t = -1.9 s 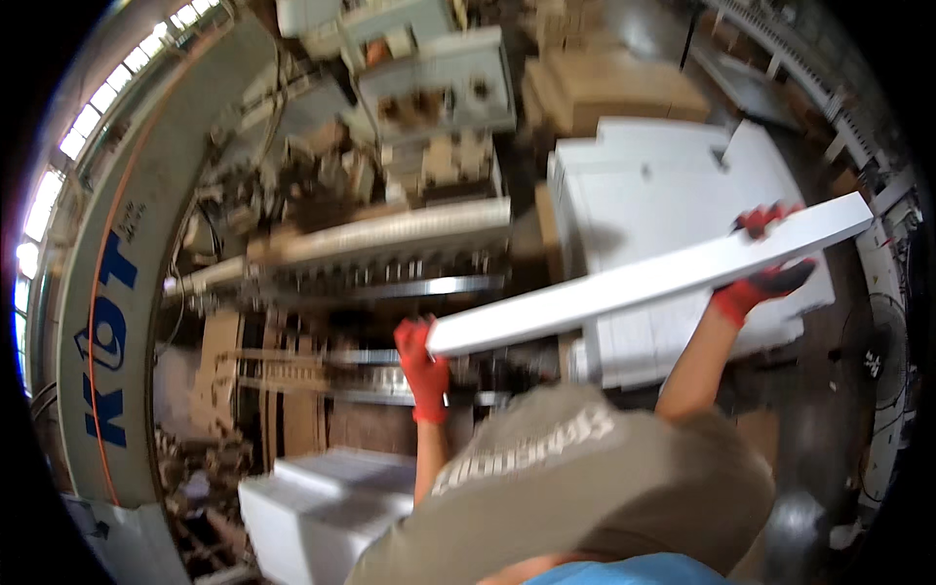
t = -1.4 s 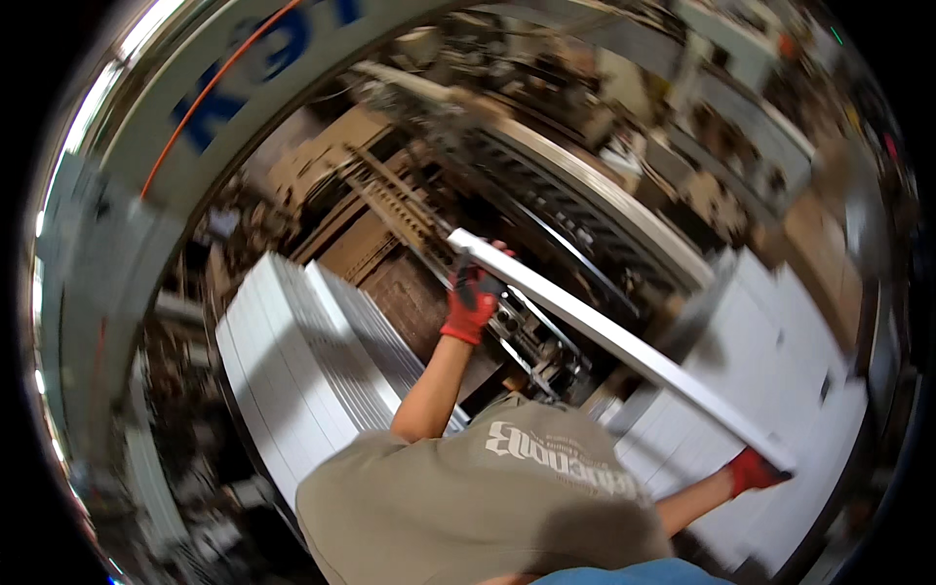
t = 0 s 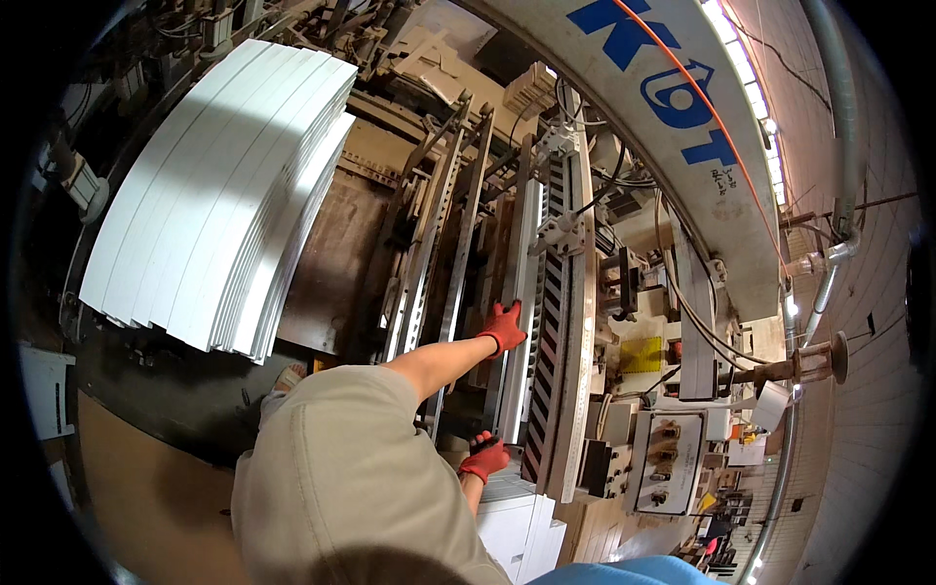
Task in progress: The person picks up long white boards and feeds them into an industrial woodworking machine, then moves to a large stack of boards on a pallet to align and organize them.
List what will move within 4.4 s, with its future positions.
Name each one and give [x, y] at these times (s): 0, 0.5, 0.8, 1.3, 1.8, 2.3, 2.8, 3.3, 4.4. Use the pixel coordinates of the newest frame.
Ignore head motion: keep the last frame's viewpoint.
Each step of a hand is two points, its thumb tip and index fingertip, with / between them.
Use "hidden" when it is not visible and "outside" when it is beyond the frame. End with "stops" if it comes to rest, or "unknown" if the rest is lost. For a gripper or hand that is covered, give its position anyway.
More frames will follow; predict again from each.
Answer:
long narrow white board: [522, 300] [525, 296] [533, 302] [529, 341] [523, 339] [519, 332] [515, 333] [512, 338] [524, 346]
left hand: [522, 335]/[517, 302] [521, 325]/[513, 302] [478, 370]/[493, 354] [501, 320]/[499, 329] [500, 320]/[500, 327] [502, 323]/[497, 332] [500, 324]/[498, 338] [502, 327]/[493, 337] [502, 346]/[492, 357]
right hand: [501, 436]/[497, 437] [494, 419]/[494, 419] [487, 423]/[488, 424] [446, 419]/[465, 410] [408, 415]/[425, 403] [412, 415]/[425, 407] [414, 420]/[425, 414] [416, 420]/[427, 414] [455, 414]/[466, 416]

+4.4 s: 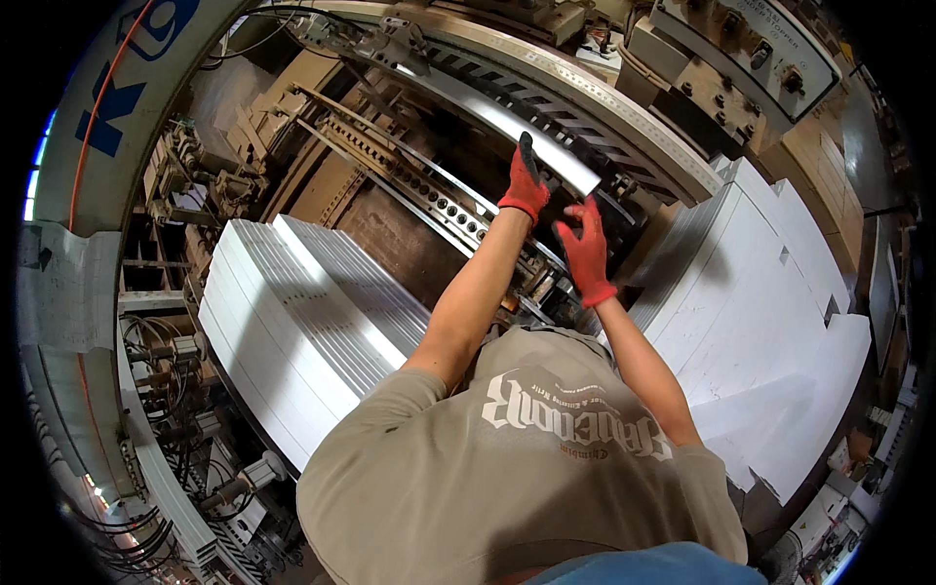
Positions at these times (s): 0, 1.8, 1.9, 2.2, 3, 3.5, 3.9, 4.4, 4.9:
long narrow white board: [506, 124] [344, 311] [346, 305] [340, 299] stops
long narrow white board: [772, 389] hidden hidden hidden [752, 412] [816, 412] [736, 347] [542, 187] [456, 114]
left hand: [520, 137]/[533, 150] [412, 335]/[399, 325] [411, 339]/[397, 331] [411, 289]/[392, 282] [471, 239]/[444, 208] [554, 237]/[555, 190] [557, 291]/[580, 265] [447, 136]/[448, 131] [509, 118]/[484, 107]
right hand: [560, 229]/[570, 217] [549, 265]/[551, 241] [550, 265]/[551, 242] [551, 256]/[550, 253] [683, 430]/[684, 443] [737, 388]/[748, 393] [861, 423]/[873, 383] [739, 290]/[734, 280] [614, 191]/[620, 196]

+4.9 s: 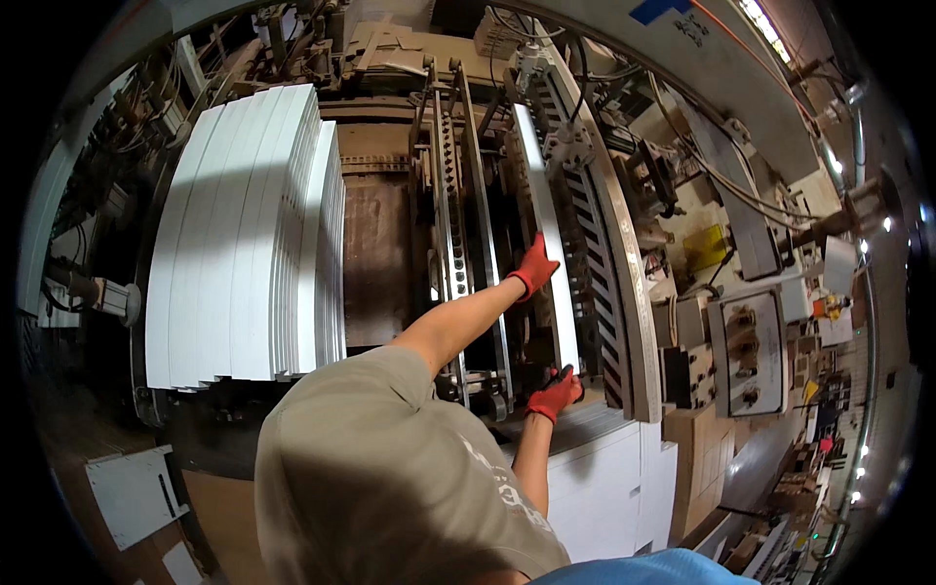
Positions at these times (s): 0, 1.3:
long narrow white board: [548, 231] [559, 261]
left hand: [558, 261]/[551, 236] [553, 269]/[556, 279]
right hand: [571, 367]/[570, 373] [489, 369]/[503, 354]

